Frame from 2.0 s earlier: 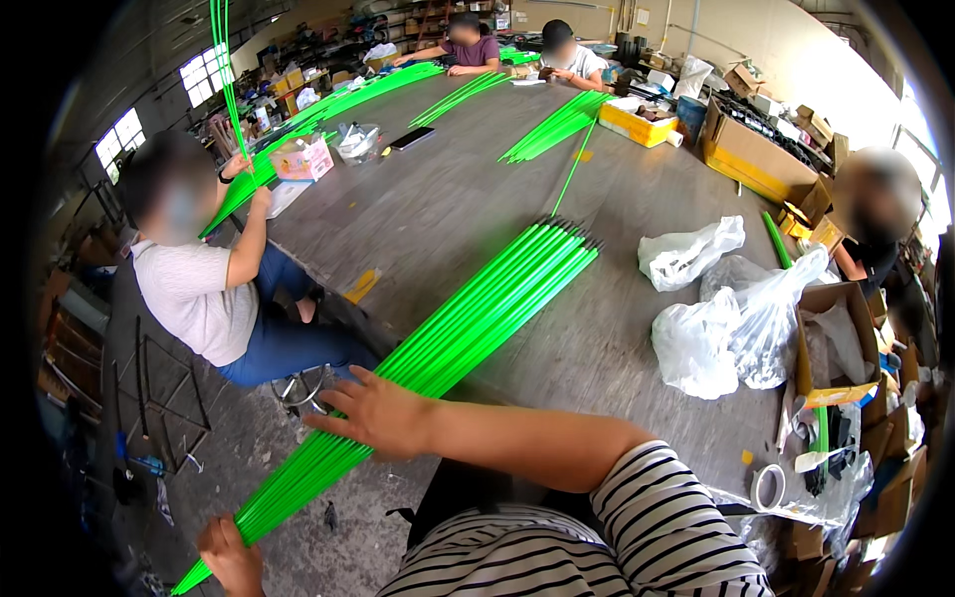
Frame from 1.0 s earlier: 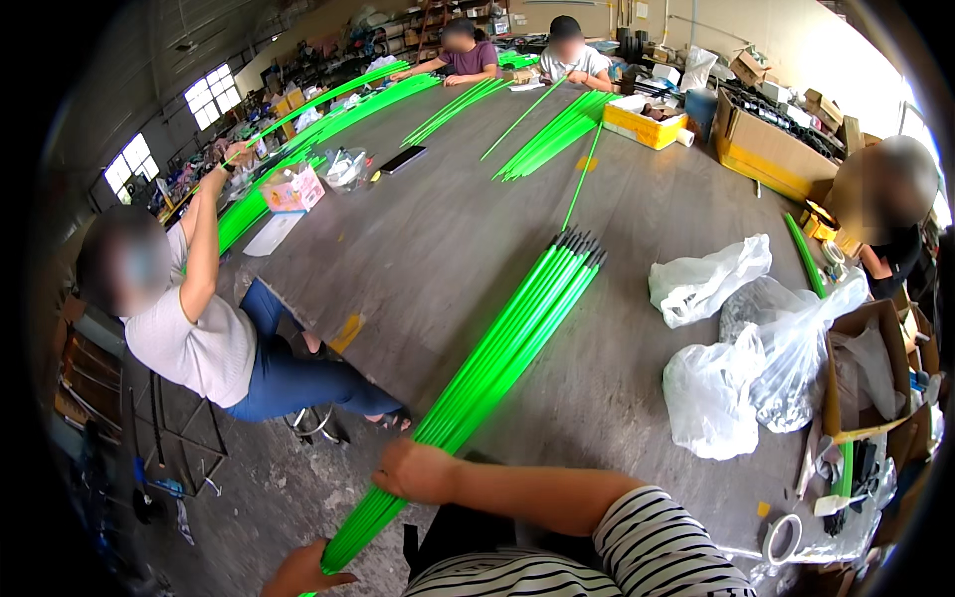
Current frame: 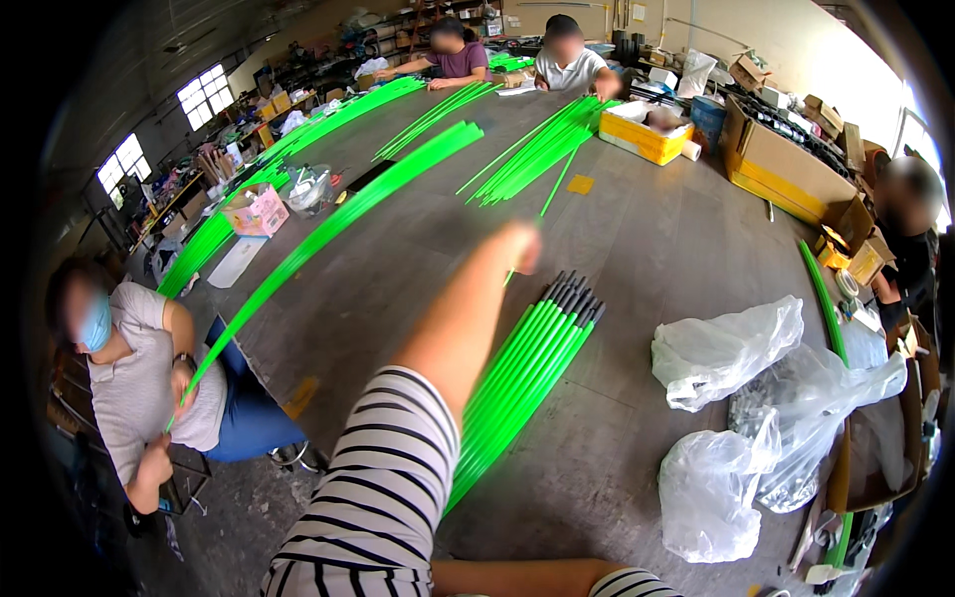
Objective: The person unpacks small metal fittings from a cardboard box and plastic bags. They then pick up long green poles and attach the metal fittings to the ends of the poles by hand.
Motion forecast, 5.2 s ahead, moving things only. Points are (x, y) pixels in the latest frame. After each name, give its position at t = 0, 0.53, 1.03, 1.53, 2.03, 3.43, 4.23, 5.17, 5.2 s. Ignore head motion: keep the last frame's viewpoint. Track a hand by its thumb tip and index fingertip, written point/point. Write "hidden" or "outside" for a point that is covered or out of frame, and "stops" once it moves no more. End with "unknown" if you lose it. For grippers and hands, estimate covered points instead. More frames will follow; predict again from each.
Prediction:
large bundle of green poles: (504, 400) (493, 415) (477, 426) (410, 474) (411, 349) (509, 385) (520, 420) (532, 423) (532, 423)
single green pole: (549, 201) (543, 223) (480, 282) (412, 348) stops
left hand: (533, 234)/(534, 248) (518, 276)/(527, 291) (474, 248)/(459, 228) outside outside (401, 521)/(394, 465) (412, 459)/(381, 410) (466, 462)/(448, 415) (496, 483)/(485, 436)
right hand: (362, 572)/(359, 562) (348, 554)/(347, 545) (353, 561)/(352, 553) (341, 529)/(339, 522) unknown

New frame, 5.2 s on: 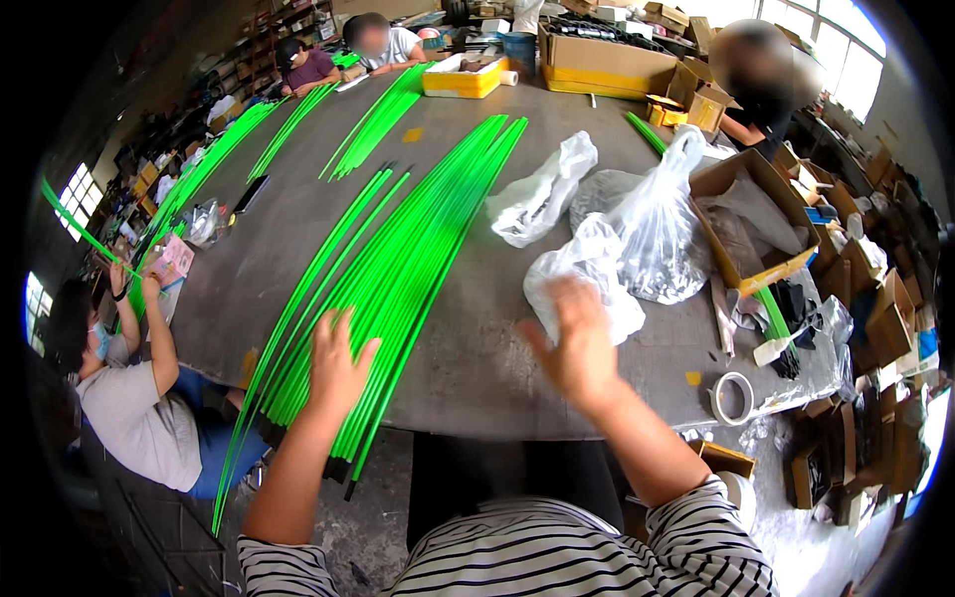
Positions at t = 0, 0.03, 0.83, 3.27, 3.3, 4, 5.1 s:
small white plastic bag of metal fittings: (585, 281) (581, 282) (570, 332) (548, 344) (548, 344) (563, 340) (563, 340)
left hand: (375, 342)/(349, 310) (400, 344)/(377, 309) (525, 307)/(529, 288) (526, 334)/(526, 315) (526, 334)/(526, 315) (553, 296)/(567, 284) (421, 334)/(396, 322)
right hand: (524, 329)/(548, 287) (542, 329)/(566, 288) (586, 339)/(595, 329) (525, 315)/(525, 315) (525, 314)/(525, 316) (561, 283)/(553, 282) (538, 293)/(548, 298)

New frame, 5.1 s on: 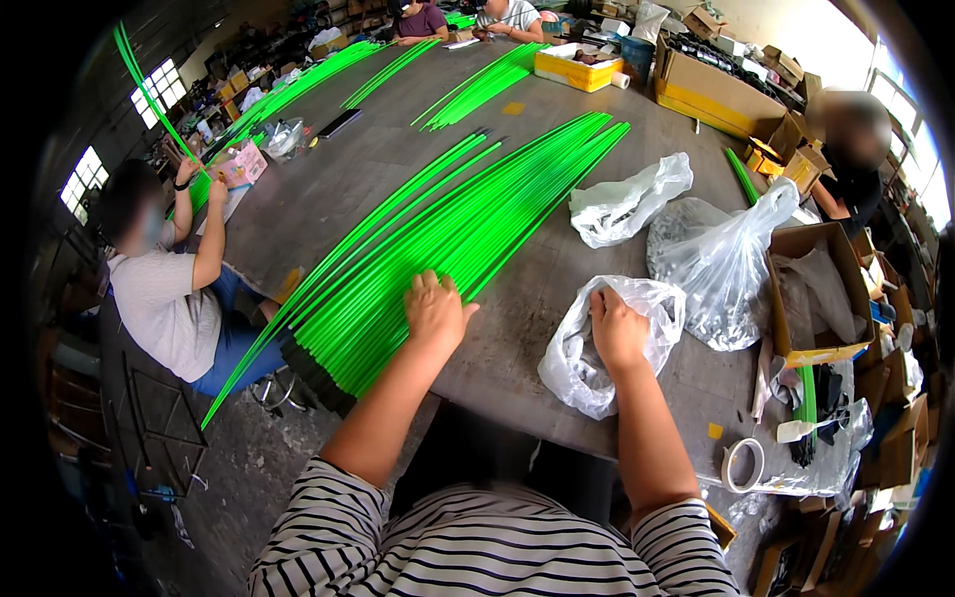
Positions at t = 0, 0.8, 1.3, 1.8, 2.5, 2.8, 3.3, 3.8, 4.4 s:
small bunch of green poles: hidden (513, 240) (482, 255) (594, 316) (519, 398) (513, 396) (514, 388) stops
handful of small metal fittings: hidden hidden hidden hidden hidden hidden hidden (626, 304) (601, 317)
left hand: (469, 302)/(448, 284) (469, 307)/(460, 305) (417, 383)/(428, 393) (404, 485)/(411, 488) (458, 457)/(467, 469) (461, 450)/(470, 462) (461, 445)/(465, 456) stops
right hand: (594, 297)/(602, 305) (601, 304)/(605, 310) (581, 313)/(580, 314) (666, 241)/(623, 237) (569, 331)/(595, 269) (566, 334)/(580, 280) (594, 346)/(588, 336) (631, 308)/(630, 295) (608, 329)/(606, 322)

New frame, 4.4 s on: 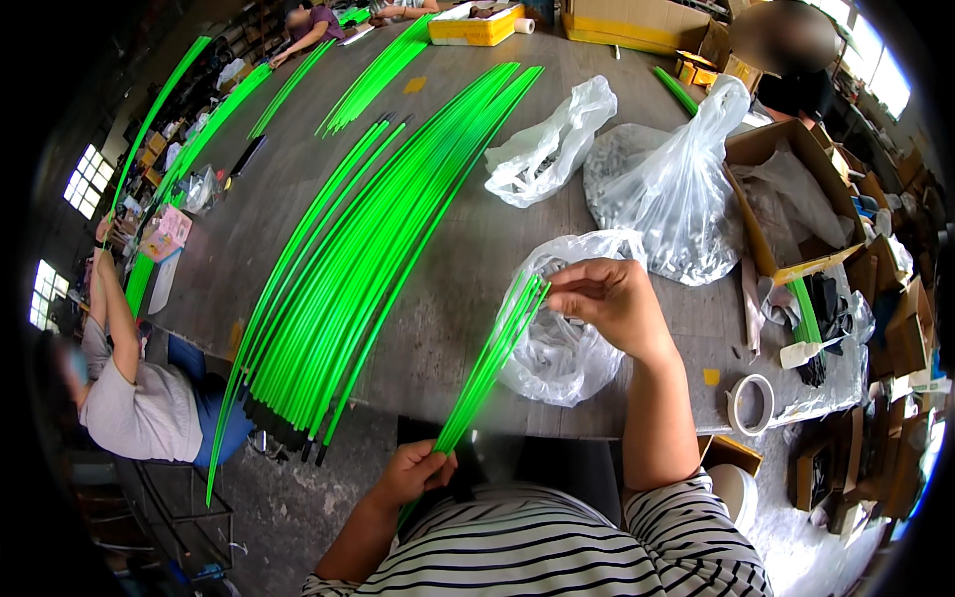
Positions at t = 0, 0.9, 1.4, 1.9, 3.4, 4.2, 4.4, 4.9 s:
handful of small metal fittings: (548, 288) (574, 274) (549, 274) hidden hidden hidden hidden (560, 280)
right hand: (559, 300)/(555, 292) (582, 276)/(582, 264) (577, 267)/(565, 263) (588, 312)/(583, 311) (595, 303)/(590, 294) (607, 288)/(602, 287) (606, 298)/(601, 294) (579, 285)/(568, 277)

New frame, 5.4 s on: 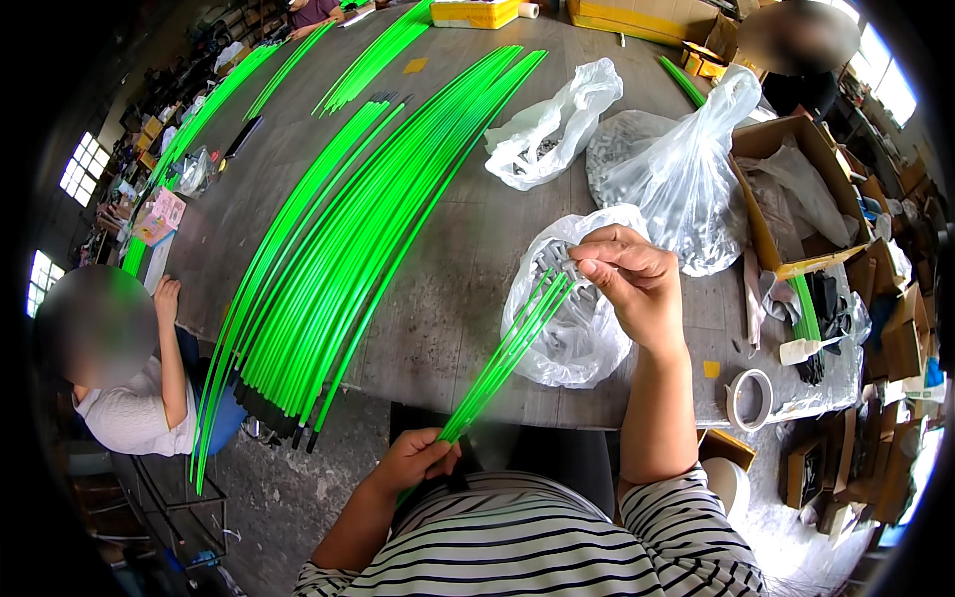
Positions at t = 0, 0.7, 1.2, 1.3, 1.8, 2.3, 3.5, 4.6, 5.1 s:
small bunch of green poles: (495, 370) (487, 371) (481, 368) (487, 372) (499, 381) (433, 389) (342, 439) (530, 364) (384, 242)
handful of small metal fittings: (570, 267) (587, 248) (580, 250) (578, 250) (564, 280) hidden hidden hidden hidden
left hand: (449, 442)/(457, 454) (443, 442)/(451, 454) (441, 440)/(451, 451) (443, 443)/(452, 454) (449, 448)/(459, 459) (407, 455)/(420, 464) (346, 477)/(345, 460) (376, 540)/(359, 532) (346, 447)/(335, 453)
right hand: (579, 268)/(574, 257) (587, 253)/(590, 239) (590, 280)/(585, 269) (590, 257)/(583, 245) (578, 276)/(568, 270) (484, 358)/(440, 290) (295, 490)/(289, 488) outside (495, 266)/(483, 228)

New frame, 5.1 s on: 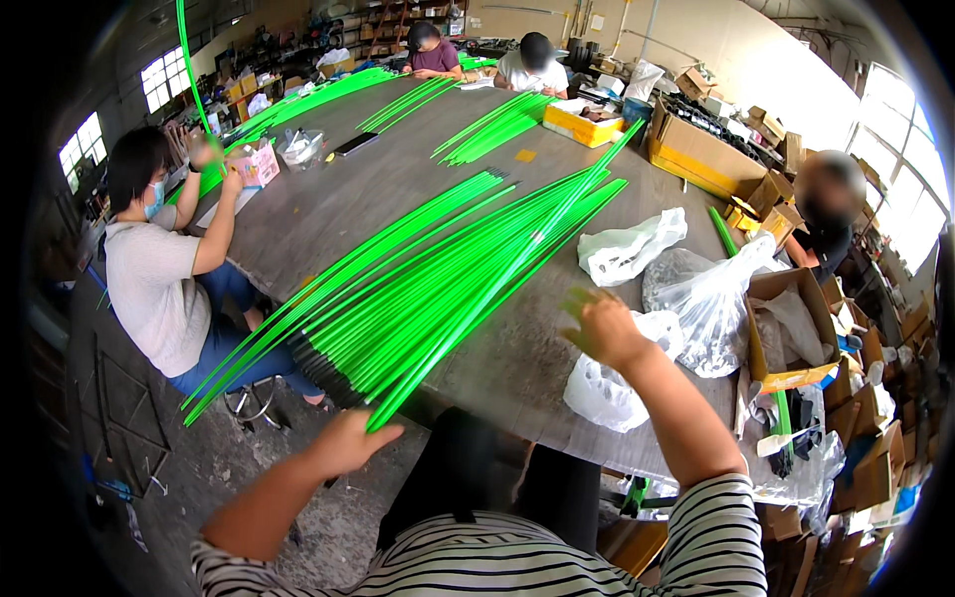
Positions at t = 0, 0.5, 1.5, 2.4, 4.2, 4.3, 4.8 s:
small bunch of green poles: (500, 284) (548, 275) (539, 284) stops
small bunch of green poles: hidden hidden hidden (489, 277) (627, 340) (518, 278) (363, 453)
left hand: (400, 435)/(377, 440) (477, 369)/(446, 364) (434, 339)/(422, 317) (461, 328)/(442, 319) (413, 506)/(413, 498) (406, 500)/(404, 496) (397, 484)/(398, 472)
right hand: (567, 330)/(566, 301) (540, 390)/(542, 383) (527, 420)/(526, 410) (528, 423)/(522, 408) (780, 271)/(716, 194) (424, 417)/(388, 411) (348, 479)/(342, 470)

